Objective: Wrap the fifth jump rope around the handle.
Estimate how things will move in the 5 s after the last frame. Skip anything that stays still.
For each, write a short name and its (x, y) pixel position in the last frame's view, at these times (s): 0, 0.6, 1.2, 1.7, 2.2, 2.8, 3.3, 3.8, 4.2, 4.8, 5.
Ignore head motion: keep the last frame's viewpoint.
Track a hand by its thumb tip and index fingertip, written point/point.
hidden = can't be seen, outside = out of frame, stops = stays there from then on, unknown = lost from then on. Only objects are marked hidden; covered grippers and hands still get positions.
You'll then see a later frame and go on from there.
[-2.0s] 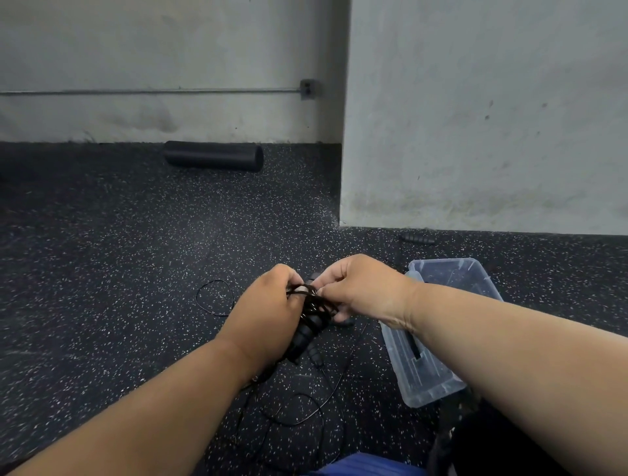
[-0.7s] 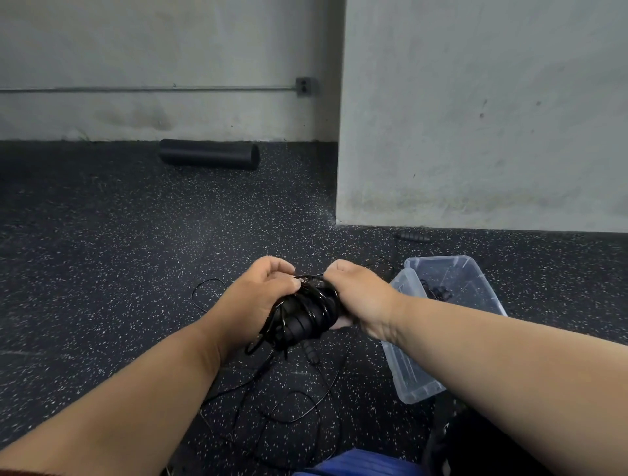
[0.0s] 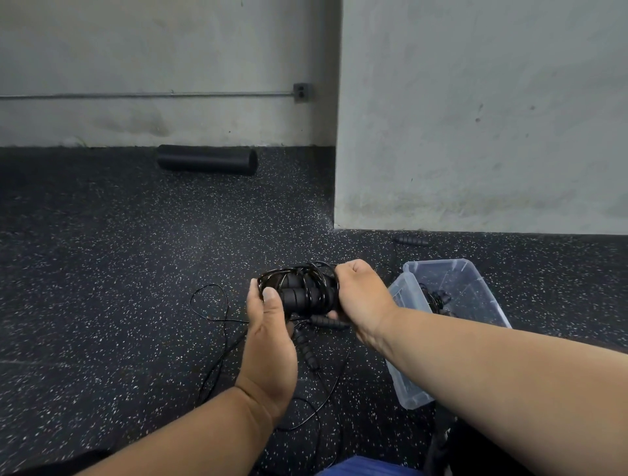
black jump rope with foam handles: (299, 291) (306, 285) (304, 353) (302, 349) (301, 325) (310, 329) (318, 348) (332, 343) (334, 340) (327, 332) (326, 334)
left hand: (271, 285)/(261, 273) (300, 285)/(281, 260) (339, 366)/(322, 320) (330, 350)/(318, 334) (310, 339)/(298, 322) (317, 358)/(308, 324) (339, 329)/(327, 325) (351, 326)/(340, 314) (352, 331)/(339, 321) (342, 314)/(324, 292) (351, 320)/(317, 282)
right hand: (337, 273)/(334, 275) (351, 271)/(339, 276) (310, 306)/(307, 307) (307, 297)/(310, 298) (311, 285)/(322, 297) (328, 287)/(339, 289) (326, 288)/(331, 289) (336, 288)/(333, 288) (341, 305)/(342, 305) (331, 271)/(329, 278) (336, 261)/(329, 270)

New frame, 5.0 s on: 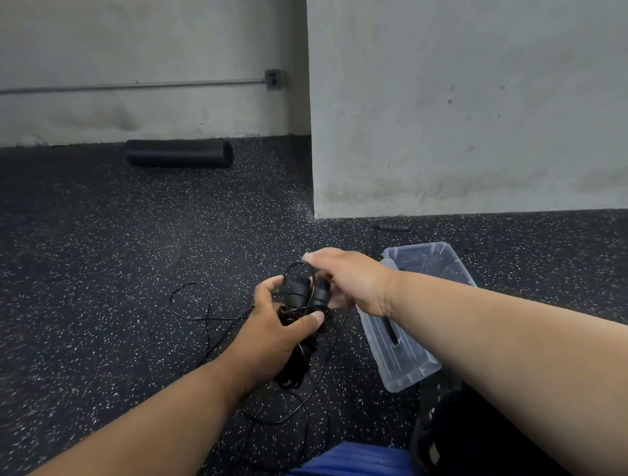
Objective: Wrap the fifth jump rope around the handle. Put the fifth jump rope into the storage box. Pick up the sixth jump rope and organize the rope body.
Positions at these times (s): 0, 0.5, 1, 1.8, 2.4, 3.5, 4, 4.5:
black jump rope with foam handles: (299, 329) (300, 325) (277, 305) (442, 268) (447, 294) (426, 282) (431, 286) (431, 286)
left hand: (323, 313)/(288, 276) (327, 311)/(287, 270) (290, 282)/(272, 278) (306, 291)/(306, 294) (319, 298)/(318, 295) (311, 295)/(310, 292) (302, 297)/(302, 294) (283, 304)/(281, 301)
right hand: (306, 253)/(301, 262) (297, 260)/(301, 282) (284, 316)/(293, 317) (427, 279)/(439, 290) (442, 302)/(447, 308) (431, 294)/(438, 290) (402, 259)/(401, 265) (334, 324)/(330, 315)

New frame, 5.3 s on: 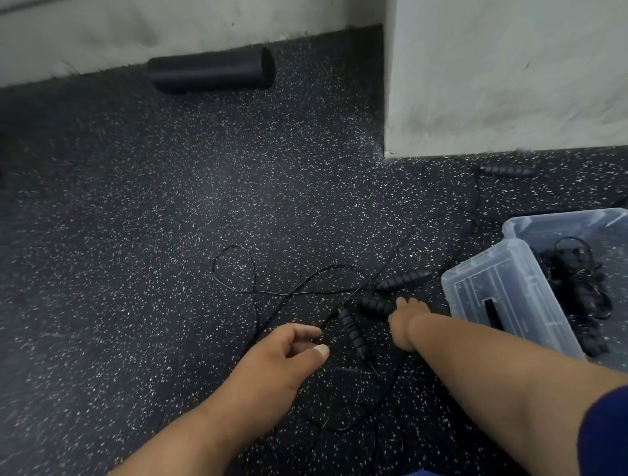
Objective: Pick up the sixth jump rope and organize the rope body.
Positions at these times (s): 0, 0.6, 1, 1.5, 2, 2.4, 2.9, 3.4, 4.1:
black jump rope with foam handles: (375, 305) (370, 310) (351, 250) hidden (600, 25) (425, 380) (327, 422) (342, 148) (313, 419)
left hand: (323, 342)/(321, 330) (318, 345)/(317, 334) (311, 356)/(293, 323) (311, 389)/(316, 358) (337, 387)/(362, 398) (263, 373)/(360, 425) (83, 301)/(246, 351) (374, 457)/(390, 459) outside/(67, 297)
right hand: (405, 339)/(398, 316) (388, 334)/(380, 325) (378, 247)/(373, 251) unknown

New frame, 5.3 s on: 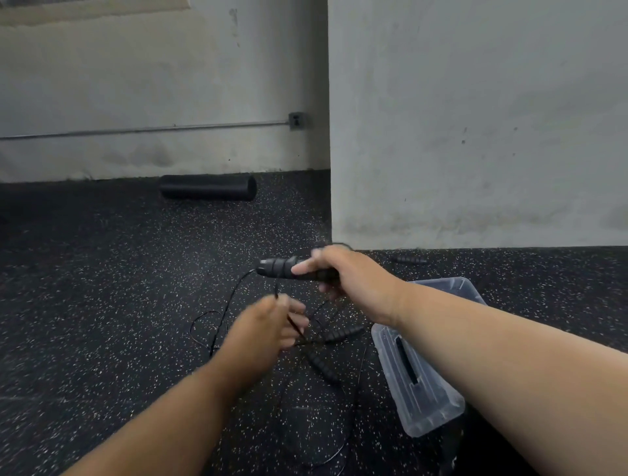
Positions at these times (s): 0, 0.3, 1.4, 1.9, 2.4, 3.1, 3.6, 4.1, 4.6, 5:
black jump rope with foam handles: (296, 269) (263, 353) (308, 258) (274, 376) (266, 251) (289, 276) (270, 358) (264, 279) (266, 238) (284, 239)
left hand: (284, 299)/(304, 314) (231, 236)/(262, 239) (270, 284)/(281, 307) (221, 232)/(242, 245) (269, 300)/(274, 305) (225, 240)/(249, 259) (154, 209)/(195, 205) (251, 298)/(228, 277) (317, 354)/(295, 334) (303, 319)/(322, 328)
right hand: (310, 251)/(295, 274) (277, 337)/(272, 356) (308, 233)/(312, 259) (280, 365)/(278, 372) (297, 224)/(274, 248) (293, 271)/(280, 271) (276, 319)/(284, 348) (306, 218)/(294, 270) (319, 191)/(297, 237) (319, 187)/(294, 240)

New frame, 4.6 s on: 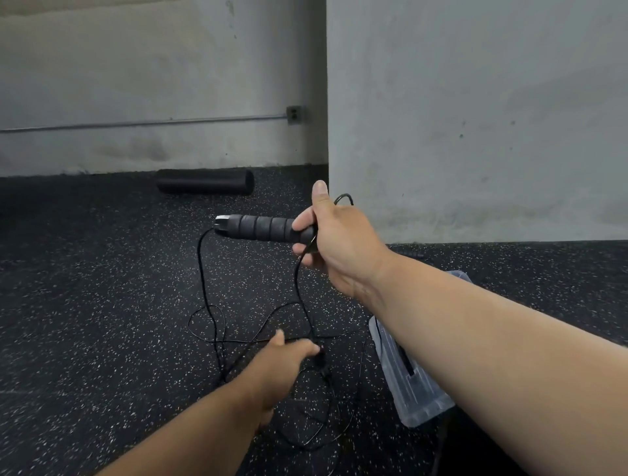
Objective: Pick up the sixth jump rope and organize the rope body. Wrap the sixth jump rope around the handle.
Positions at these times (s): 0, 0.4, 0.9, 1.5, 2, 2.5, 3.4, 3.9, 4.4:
black jump rope with foam handles: (265, 229) (283, 231) (306, 329) (317, 293) (310, 328) (295, 284) (312, 312) (248, 247) (276, 312)
left hand: (316, 345)/(294, 325) (302, 310)/(321, 319) (244, 252)/(275, 259) (244, 293)/(231, 323) (306, 338)/(302, 327) (284, 305)/(282, 299) (318, 328)/(327, 326) (273, 263)/(283, 246) (263, 339)/(266, 329)
right hand: (319, 182)/(296, 227) (318, 178)/(293, 231) (289, 336)/(296, 325) (312, 307)/(330, 300) (319, 321)/(315, 317) (315, 294)/(325, 282) (317, 267)/(322, 278) (274, 358)/(255, 358) (313, 314)/(339, 303)

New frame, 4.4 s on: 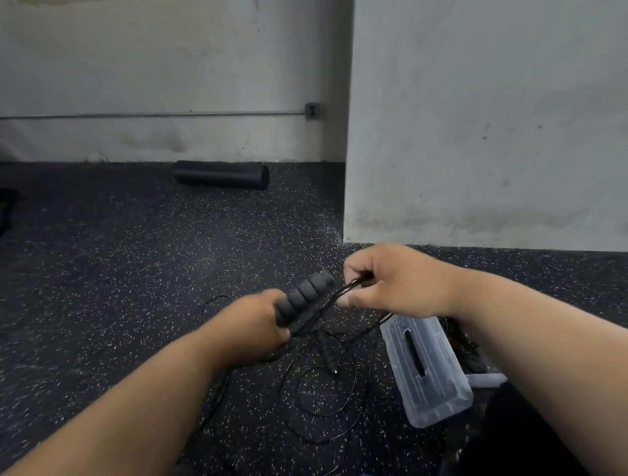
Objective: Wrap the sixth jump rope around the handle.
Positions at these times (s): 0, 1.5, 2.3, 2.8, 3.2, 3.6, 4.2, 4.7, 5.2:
black jump rope with foam handles: (299, 302) (343, 355) (339, 370) (335, 373) (353, 388) (341, 351) (284, 320) (335, 309) (347, 372)
left hand: (283, 329)/(287, 319) (318, 345)/(326, 335) (321, 394)/(335, 369) (340, 410)/(329, 385) (341, 422)/(349, 383) (342, 390)/(348, 341) (281, 341)/(275, 319) (342, 329)/(341, 318) (327, 383)/(329, 361)
right hand: (338, 306)/(364, 297) (313, 353)/(345, 346) (323, 375)/(352, 367) (326, 381)/(348, 365) (353, 341)/(317, 333) (354, 310)/(324, 295) (330, 349)/(351, 353) (354, 291)/(362, 303) (336, 364)/(345, 357)

